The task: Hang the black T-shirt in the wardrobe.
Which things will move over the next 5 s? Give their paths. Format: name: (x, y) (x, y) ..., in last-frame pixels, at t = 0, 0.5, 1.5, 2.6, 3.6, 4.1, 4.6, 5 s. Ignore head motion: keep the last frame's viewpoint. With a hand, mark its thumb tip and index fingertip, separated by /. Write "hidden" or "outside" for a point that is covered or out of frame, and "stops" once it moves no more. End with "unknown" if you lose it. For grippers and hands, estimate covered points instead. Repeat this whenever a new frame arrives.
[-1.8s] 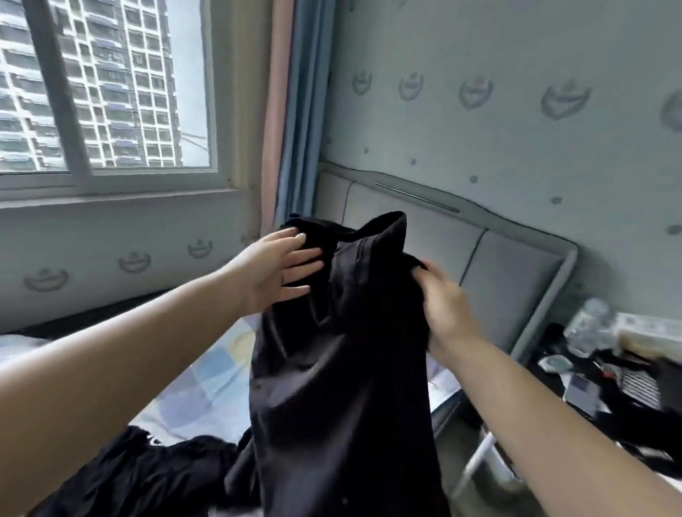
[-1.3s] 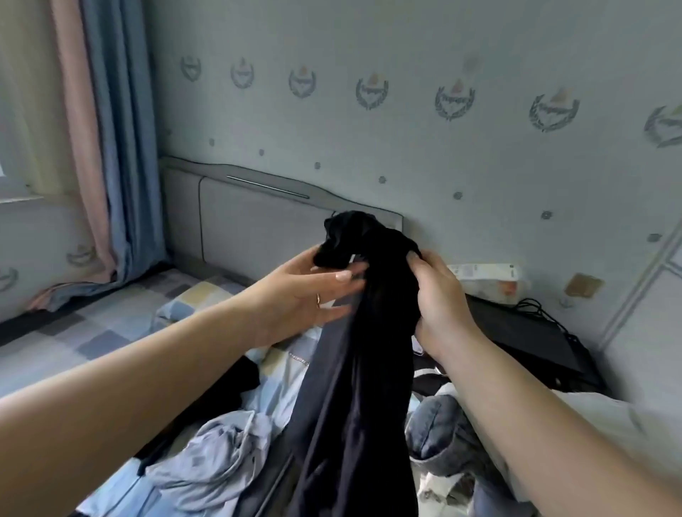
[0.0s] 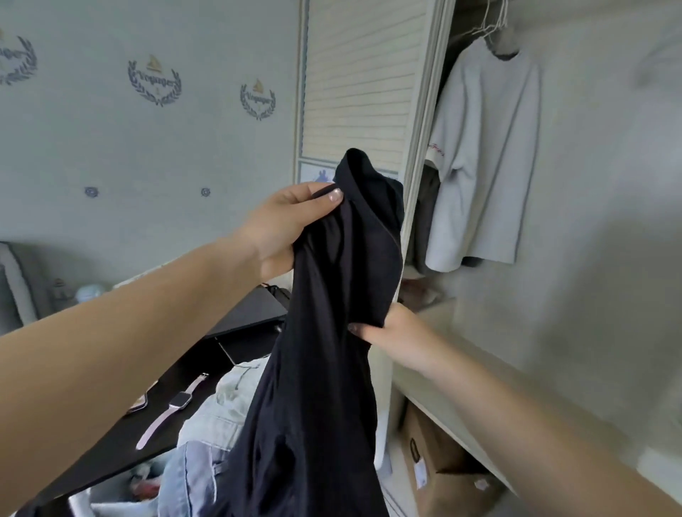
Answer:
black T-shirt with white neck label: (325, 352) (413, 394) (534, 309) (494, 291) (462, 297) (500, 259) (544, 199) (582, 175)
left hand: (339, 198)/(351, 197) (392, 264)/(388, 266) (540, 203)/(545, 211) (497, 246)/(509, 239) (494, 227)/(498, 233) (502, 200)/(527, 190) (525, 158)/(538, 145) (559, 141)/(561, 139)
right hand: (344, 323)/(345, 307) (458, 286)/(450, 292) (534, 222)/(552, 192) (538, 233)/(532, 231) (480, 221)/(480, 221) (542, 201)/(523, 192) (601, 134)/(576, 131) (644, 108)/(617, 108)

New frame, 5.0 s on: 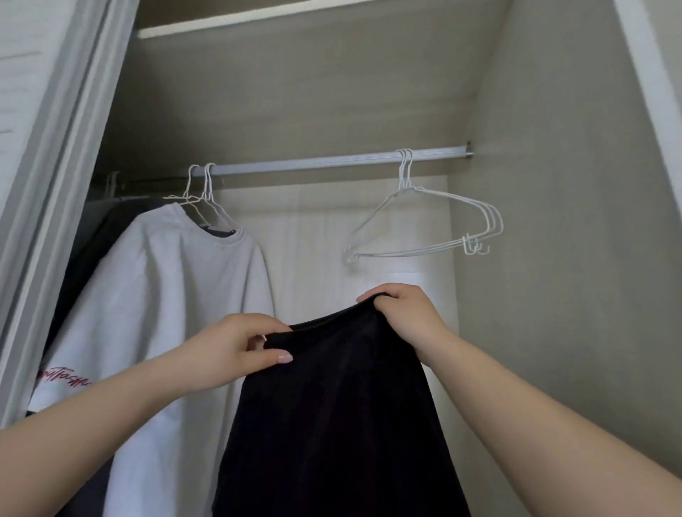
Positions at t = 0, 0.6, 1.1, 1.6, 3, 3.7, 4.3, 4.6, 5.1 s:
black T-shirt with white neck label: (341, 416) (330, 351) (333, 317) (332, 320) (175, 474) outside outside outside outside
white wire hanger: (421, 224) (421, 224) (406, 227) (389, 227) (314, 331) (279, 389) (284, 387) (260, 393) (240, 413)
left hand: (292, 357)/(294, 353) (312, 221)/(325, 235) (330, 217)/(341, 236) (316, 238)/(322, 258) (197, 345)/(206, 359) (223, 350)/(219, 361) (237, 353)/(253, 353) (215, 356)/(228, 364) (195, 358)/(188, 395)
right hand: (378, 304)/(352, 304) (368, 264)/(377, 275) (459, 214)/(452, 200) (418, 200)/(415, 199) (376, 298)/(396, 307) (351, 346)/(371, 358) outside/(209, 499) outside outside

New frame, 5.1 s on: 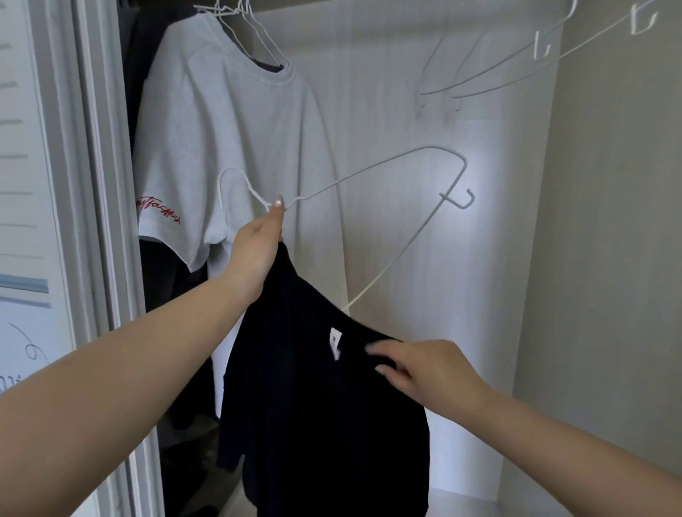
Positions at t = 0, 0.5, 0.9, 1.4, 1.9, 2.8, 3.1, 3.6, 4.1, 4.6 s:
black T-shirt with white neck label: (320, 405) (314, 421) (328, 428) (350, 424) (358, 438) (373, 433) (387, 441) (398, 427) (409, 361) (370, 284)
white wire hanger: (325, 256) (338, 283) (342, 289) (339, 300) (318, 345) (377, 331) (398, 338) (402, 324) (382, 246) (378, 176)
left hand: (280, 197)/(277, 235) (302, 224)/(298, 261) (309, 232)/(306, 269) (319, 247)/(310, 279) (314, 288)/(297, 308) (321, 312)/(312, 327) (343, 310)/(334, 324) (324, 298)/(307, 320) (331, 238)/(327, 243) (371, 157)/(388, 164)
right hand: (376, 365)/(360, 335) (332, 421)/(319, 374) (349, 413)/(354, 394) (391, 392)/(393, 361) (453, 363)/(458, 359) (457, 330)/(465, 328) (429, 321)/(430, 327) (443, 310)/(457, 321) (440, 257)/(423, 251) (362, 169)/(356, 179)

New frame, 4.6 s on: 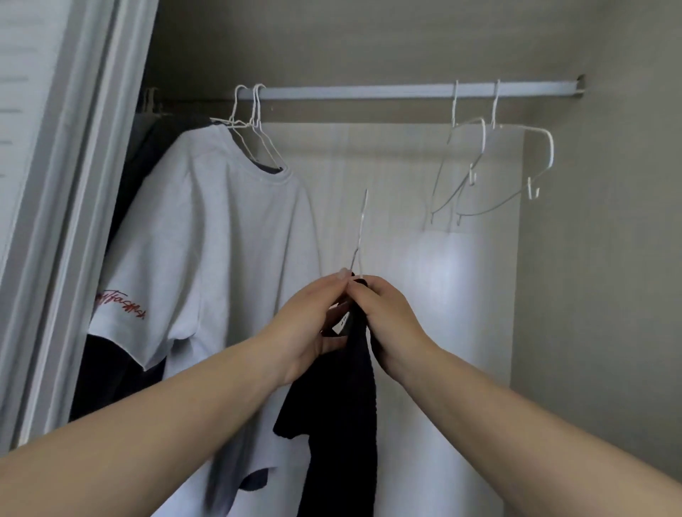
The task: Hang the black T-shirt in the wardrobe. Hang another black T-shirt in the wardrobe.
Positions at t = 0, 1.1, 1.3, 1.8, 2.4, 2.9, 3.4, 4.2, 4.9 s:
black T-shirt with white neck label: (339, 410) (260, 211) (256, 215) (243, 235) (209, 304) (209, 304) hidden hidden hidden
white wire hanger: (357, 288) (279, 142) (267, 144) (260, 156) (260, 156) hidden hidden hidden hidden
left hand: (351, 272)/(368, 278) (250, 183)/(260, 159) (240, 191)/(246, 174) (218, 209)/(236, 186) outside unknown
right hand: (342, 281)/(335, 289) (245, 115)/(261, 132) (232, 124)/(237, 145) (211, 143)/(228, 135) (71, 516)/(64, 476) unknown

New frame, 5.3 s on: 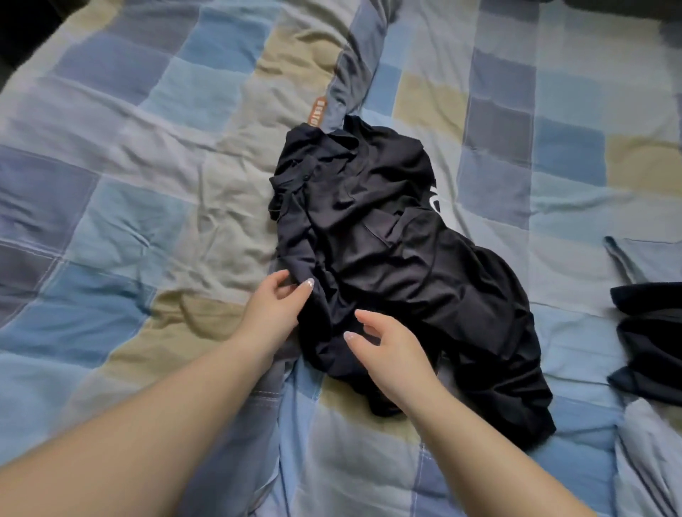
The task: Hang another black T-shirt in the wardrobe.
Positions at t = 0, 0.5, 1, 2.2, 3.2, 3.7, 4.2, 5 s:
plain black T-shirt: (325, 282) (318, 233) (390, 186) hidden hidden hidden hidden hidden
left hand: (308, 276)/(301, 273) (341, 288)/(349, 299) (364, 275)/(333, 162) unknown
right hand: (344, 329)/(353, 303) (348, 302)/(316, 249) unknown

